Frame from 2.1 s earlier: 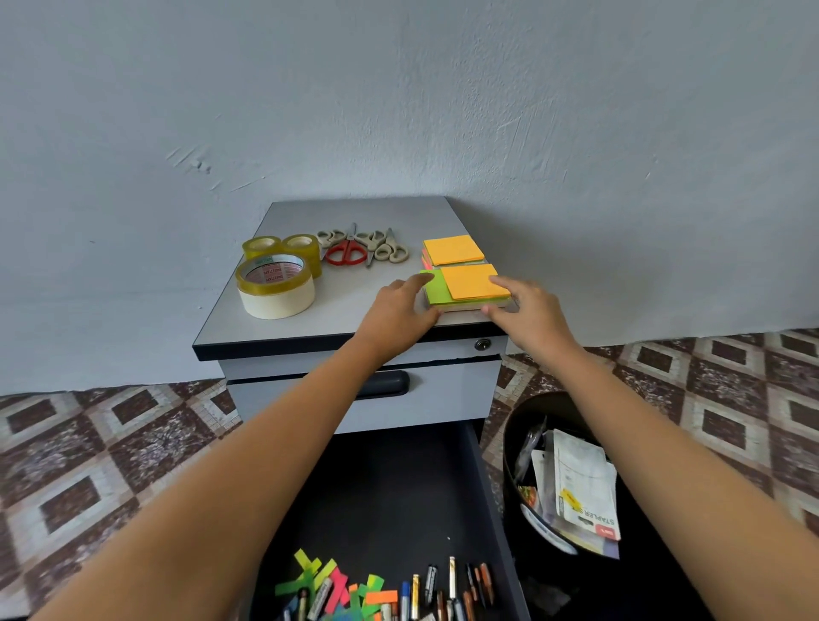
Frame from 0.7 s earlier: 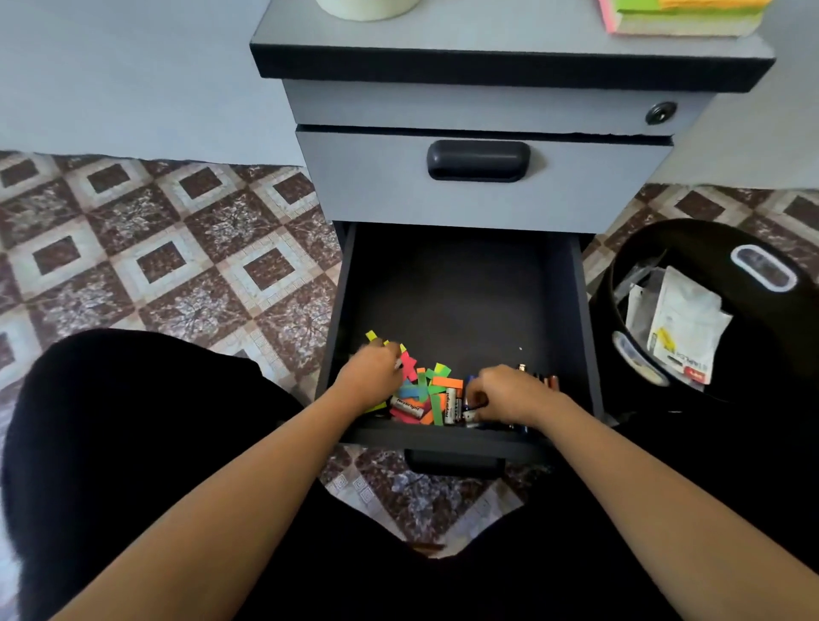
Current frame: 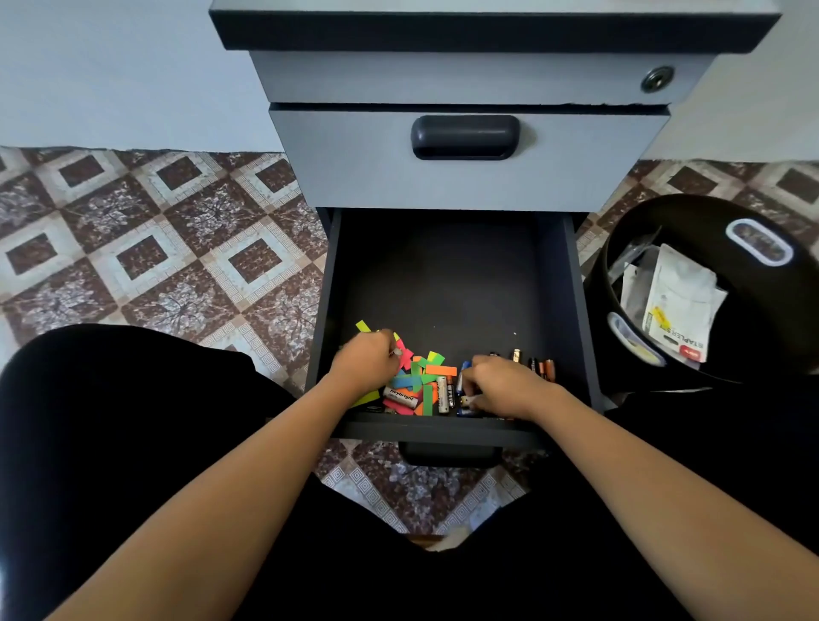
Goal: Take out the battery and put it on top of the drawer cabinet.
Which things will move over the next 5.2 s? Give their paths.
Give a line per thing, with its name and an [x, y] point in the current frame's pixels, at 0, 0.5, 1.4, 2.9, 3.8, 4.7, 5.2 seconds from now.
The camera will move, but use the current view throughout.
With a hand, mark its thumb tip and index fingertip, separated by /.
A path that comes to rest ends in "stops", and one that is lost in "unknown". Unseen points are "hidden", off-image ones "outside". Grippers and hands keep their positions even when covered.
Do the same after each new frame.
pair of white batteries with gold ends: hidden hidden [392, 327] [494, 90] outside outside outside
pair of white batteries: hidden [472, 350] [444, 379] [579, 39] outside outside outside
left hand: [396, 348]/[388, 349] [410, 390]/[409, 379] [395, 334]/[395, 335] [520, 63]/[515, 69] outside outside outside
right hand: [469, 398]/[468, 391] [465, 347]/[466, 341] [437, 382]/[453, 388] outside/[590, 3] outside outside outside

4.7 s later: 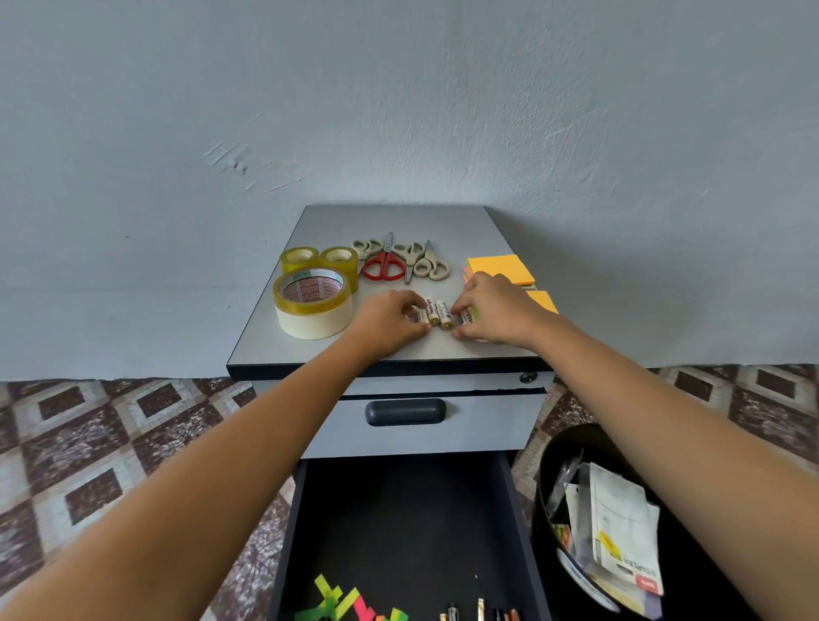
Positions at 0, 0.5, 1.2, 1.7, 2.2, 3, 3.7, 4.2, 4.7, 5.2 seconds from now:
left hand: [429, 322]/[424, 302] [439, 320]/[434, 302] [442, 315]/[433, 302] [434, 317]/[427, 294] [390, 432]/[395, 403] outside/[373, 611] outside/[321, 618] outside/[316, 620] outside outside/[348, 615]
right hand: [451, 331]/[450, 309] [454, 321]/[457, 300] [457, 313]/[458, 311] [448, 305]/[446, 292] [440, 415]/[435, 391] outside/[419, 618] outside outside outside [421, 605]/[416, 597]

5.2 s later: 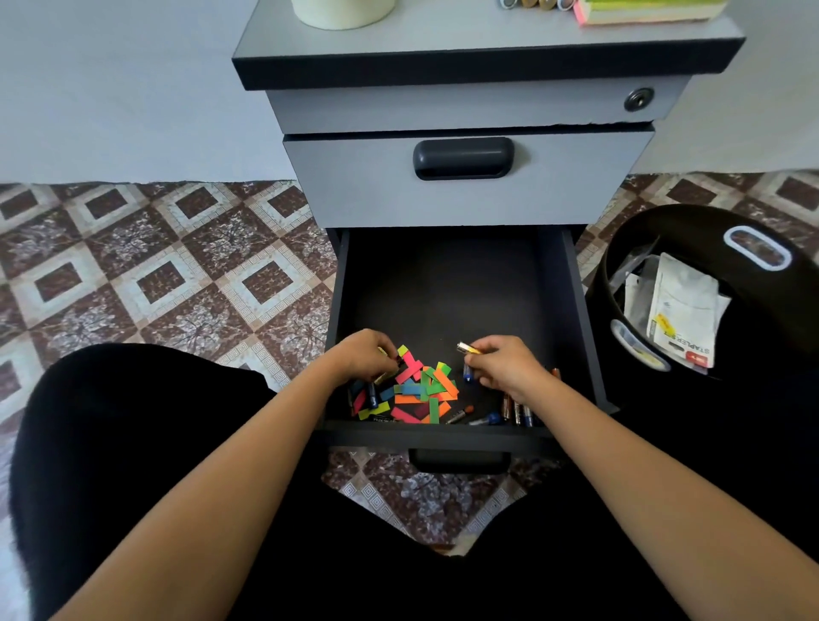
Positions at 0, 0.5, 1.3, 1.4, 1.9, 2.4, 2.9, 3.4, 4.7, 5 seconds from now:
orange and green sticky note stack: [650, 10] [650, 10] [650, 10] [650, 10] [650, 10] [650, 10] [650, 10] [650, 10] [650, 10] outside
blue and black-gold battery pair: hidden hidden [418, 341] [430, 324] [457, 218] [511, 25] [521, 16] [513, 12] [529, 14] [530, 12]
blue and white-gold battery pair: [468, 360] [467, 357] [464, 348] [465, 337] [536, 189] [561, 7] [550, 9] [542, 15] [565, 12] [567, 14]
left hand: [396, 368]/[398, 361] [373, 388]/[384, 386] [421, 351]/[418, 350] [435, 334]/[431, 340] [472, 208]/[470, 210] [532, 11]/[514, 26] outside/[499, 6] [519, 4]/[502, 14] [521, 24]/[516, 12] [533, 21]/outside
right hand: [467, 358]/[462, 352] [464, 357]/[460, 351] [462, 353]/[457, 352] [463, 343]/[456, 341] [533, 186]/[524, 185] outside outside/[554, 0] outside/[551, 23] [582, 25]/[587, 6] outside

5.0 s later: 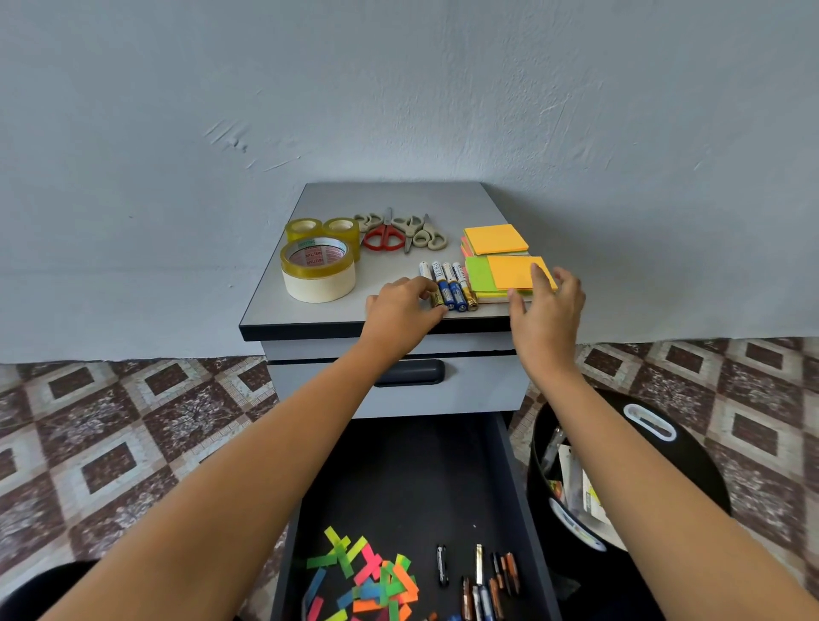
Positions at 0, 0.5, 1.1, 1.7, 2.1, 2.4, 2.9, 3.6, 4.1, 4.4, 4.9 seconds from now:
dark green and orange battery pair: hidden hidden hidden hidden hidden hidden hidden hidden [356, 539] [357, 583] hidden
blue and copper battery pair: hidden hidden hidden hidden hidden hidden hidden hidden hidden [422, 591] [429, 554]
left hand: [444, 302]/[433, 286] [450, 298]/[437, 285] [440, 310]/[429, 284] [384, 498]/[385, 473] [377, 577]/[381, 557] [378, 611]/[379, 599] [351, 589]/[362, 592] outside [351, 547]/[355, 543] [352, 584]/[356, 581] [311, 605]/[309, 606]
right hand: [515, 289]/[536, 266] [511, 287]/[525, 273] [488, 313]/[500, 294] [420, 494]/[417, 467] [419, 597]/[411, 569] [432, 614]/[418, 607] outside [433, 577]/[424, 571] [446, 610]/[438, 620] [425, 594]/[416, 583] [423, 552]/[416, 541]

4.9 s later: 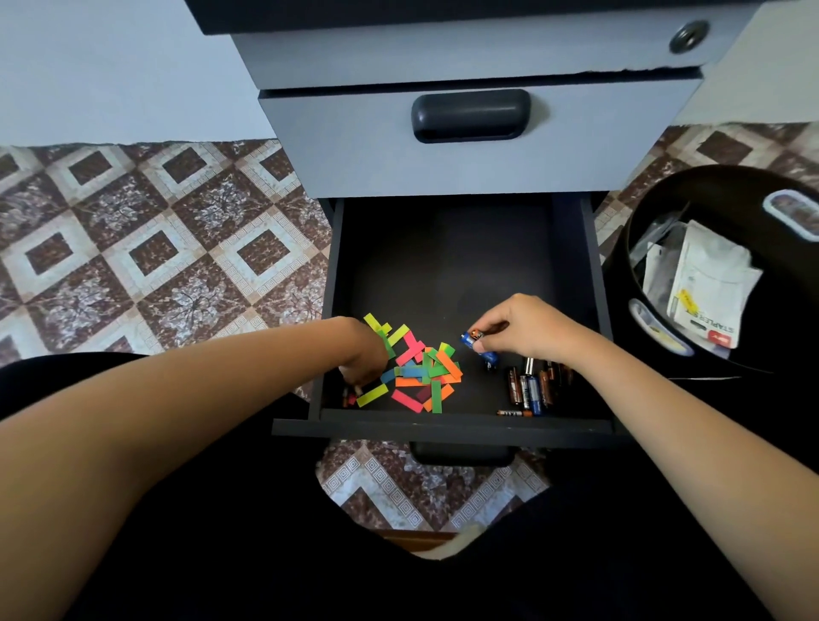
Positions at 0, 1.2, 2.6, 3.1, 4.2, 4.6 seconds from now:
dark green and orange battery pair: hidden [425, 306] outside outside outside outside
blue and copper battery pair: [479, 346] [474, 295] outside outside outside outside
left hand: [355, 378]/[353, 379] [423, 321]/[426, 328] outside outside outside outside
right hand: [473, 343]/[464, 333] [469, 289]/[463, 280] outside outside outside outside

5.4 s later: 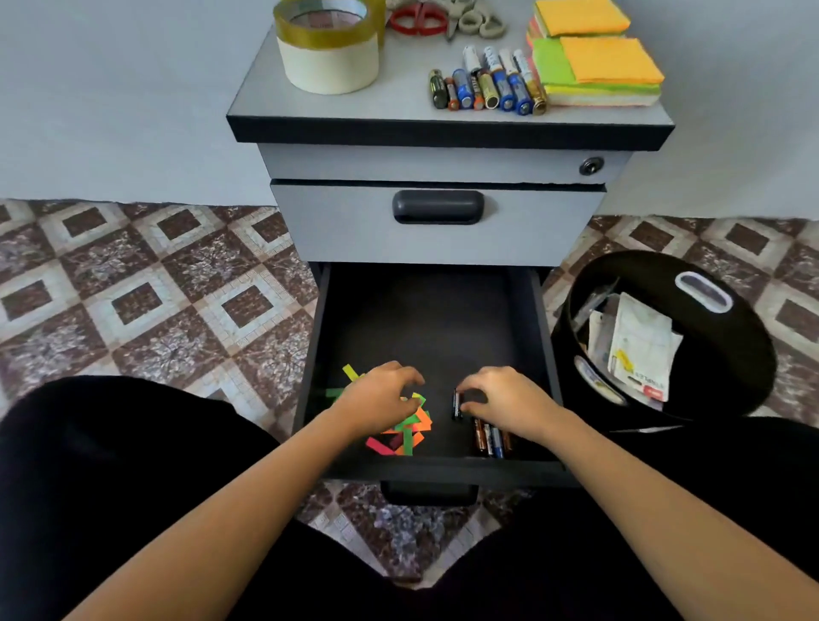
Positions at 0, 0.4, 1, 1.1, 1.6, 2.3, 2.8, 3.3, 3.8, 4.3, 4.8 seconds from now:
pair of orange-tipped batteries: hidden hidden [480, 446] [480, 446] [474, 447] [487, 440] [457, 412] [423, 384] [420, 377] [401, 366] [407, 300]
black and silver-gold battery pair: [458, 405] [458, 398] [477, 352] [479, 353] [485, 351] [494, 344] [493, 396] [478, 394] [474, 385] [459, 389] [477, 303]
left hand: [420, 396]/[423, 377] [422, 407]/[424, 392] [470, 441]/[474, 440] [477, 450]/[473, 447] [466, 449]/[460, 451] [458, 434]/[460, 435] [452, 414]/[450, 416] [422, 390]/[423, 391] [420, 384]/[422, 386] [404, 374]/[405, 372] [409, 306]/[411, 300]
right hand: [460, 403]/[455, 388] [448, 395]/[470, 403] [469, 349]/[473, 353] [471, 349]/[474, 352] [477, 347]/[479, 349] [485, 341]/[488, 344] [486, 395]/[500, 396] [480, 394]/[486, 385] [475, 390]/[478, 398] [453, 391]/[460, 400] [469, 300]/[466, 296]

